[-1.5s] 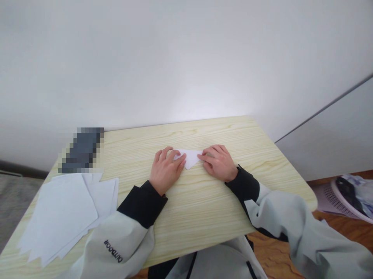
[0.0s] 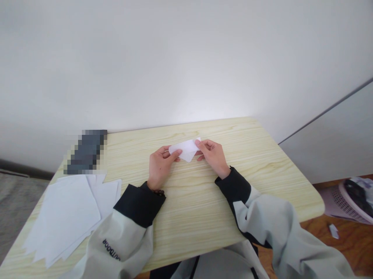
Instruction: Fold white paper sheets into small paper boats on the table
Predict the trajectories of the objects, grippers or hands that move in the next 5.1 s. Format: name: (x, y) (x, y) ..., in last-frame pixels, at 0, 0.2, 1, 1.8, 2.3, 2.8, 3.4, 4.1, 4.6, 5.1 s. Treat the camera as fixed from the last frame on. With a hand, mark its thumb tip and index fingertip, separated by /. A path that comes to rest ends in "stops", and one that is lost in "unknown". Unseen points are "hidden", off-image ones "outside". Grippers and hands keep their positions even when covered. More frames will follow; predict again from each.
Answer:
left hand: (183, 150)/(178, 148) (183, 150)/(179, 149) (179, 146)/(184, 151) (176, 147)/(180, 151) (183, 158)/(185, 157) (183, 157)/(184, 155) (181, 157)/(183, 156) (179, 154)/(181, 155) stops
right hand: (195, 141)/(195, 147) (194, 143)/(195, 148) (197, 144)/(195, 148) (197, 148)/(194, 149) (198, 158)/(195, 158) (197, 153)/(197, 151) (199, 152)/(196, 152) (199, 150)/(194, 149) (198, 152)/(195, 153) (199, 152)/(193, 150)

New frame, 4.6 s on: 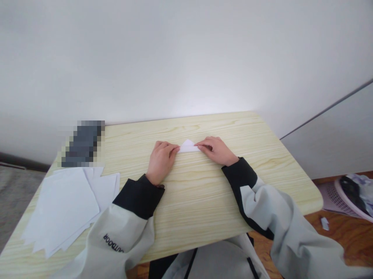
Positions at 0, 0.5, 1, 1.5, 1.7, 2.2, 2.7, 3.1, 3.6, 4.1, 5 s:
right hand: (199, 147)/(195, 147) (200, 147)/(193, 144) (199, 146)/(193, 145) (199, 146)/(193, 144) (197, 148)/(192, 143) (197, 150)/(184, 152) (212, 148)/(199, 153) (201, 154)/(199, 152) (193, 149)/(191, 148) (192, 149)/(189, 149) (201, 144)/(199, 144)

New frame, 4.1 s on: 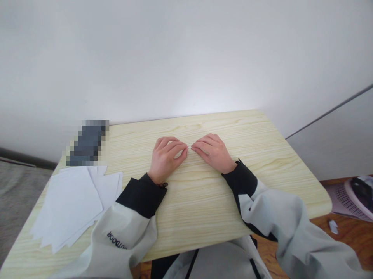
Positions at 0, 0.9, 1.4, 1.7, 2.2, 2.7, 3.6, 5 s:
left hand: (186, 149)/(188, 149) (176, 145)/(181, 144) (177, 146)/(180, 145) (175, 145)/(179, 143) (179, 150)/(189, 145) (179, 150)/(189, 145) (181, 147)/(181, 147) (184, 147)/(182, 144)
right hand: (193, 150)/(191, 149) (203, 144)/(201, 144) (203, 143)/(201, 143) (208, 140)/(206, 140) (203, 142)/(200, 143) (202, 142)/(201, 143) (203, 142)/(200, 143) (200, 145)/(196, 147)

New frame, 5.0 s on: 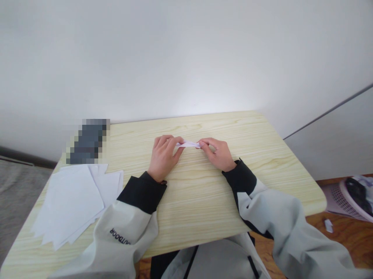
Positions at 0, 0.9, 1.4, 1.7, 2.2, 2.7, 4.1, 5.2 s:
folded white paper: (189, 145) (187, 146) (192, 144) (192, 144) (191, 144) (188, 142) (188, 158) (181, 162)
left hand: (184, 146)/(183, 143) (186, 149)/(189, 144) (187, 149)/(191, 147) (187, 148)/(190, 147) (185, 148)/(190, 147) (182, 145)/(186, 137) (194, 151)/(194, 148) (191, 151)/(191, 155)
right hand: (201, 144)/(197, 146) (199, 145)/(193, 142) (197, 145)/(196, 146) (196, 146)/(195, 148) (197, 147)/(194, 148) (200, 144)/(196, 144) (201, 147)/(195, 147) (196, 154)/(192, 153)

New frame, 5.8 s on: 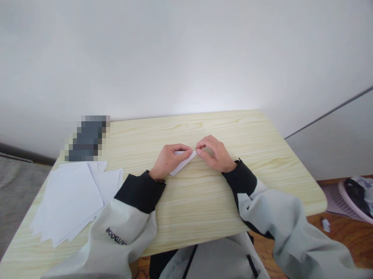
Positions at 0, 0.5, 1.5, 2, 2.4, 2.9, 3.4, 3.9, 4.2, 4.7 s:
folded white paper: (182, 160) (182, 161) (182, 162) (185, 153) (191, 135) (191, 137) (195, 139) (195, 141) stops
left hand: (193, 151)/(192, 154) (193, 152)/(193, 155) (194, 152)/(194, 155) (193, 150)/(192, 144) (186, 141)/(183, 135) (185, 142)/(181, 138) (186, 143)/(175, 142) (185, 143)/(182, 141) (186, 144)/(184, 140) (188, 144)/(187, 143)
right hand: (198, 151)/(198, 152) (195, 154)/(199, 160) (196, 155)/(198, 159) (200, 149)/(202, 155) (206, 136)/(207, 143) (203, 141)/(202, 147) (202, 143)/(200, 144) (203, 146)/(200, 143) stops

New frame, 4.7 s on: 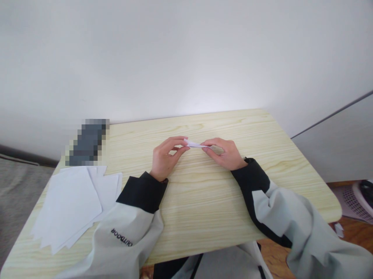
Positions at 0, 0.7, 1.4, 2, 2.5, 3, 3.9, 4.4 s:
right hand: (205, 149)/(201, 148) (205, 147)/(202, 145) (203, 149)/(202, 144) (203, 148)/(202, 142) (204, 149)/(201, 144) (204, 147)/(202, 141) (208, 139)/(204, 140) (206, 139)/(203, 143)

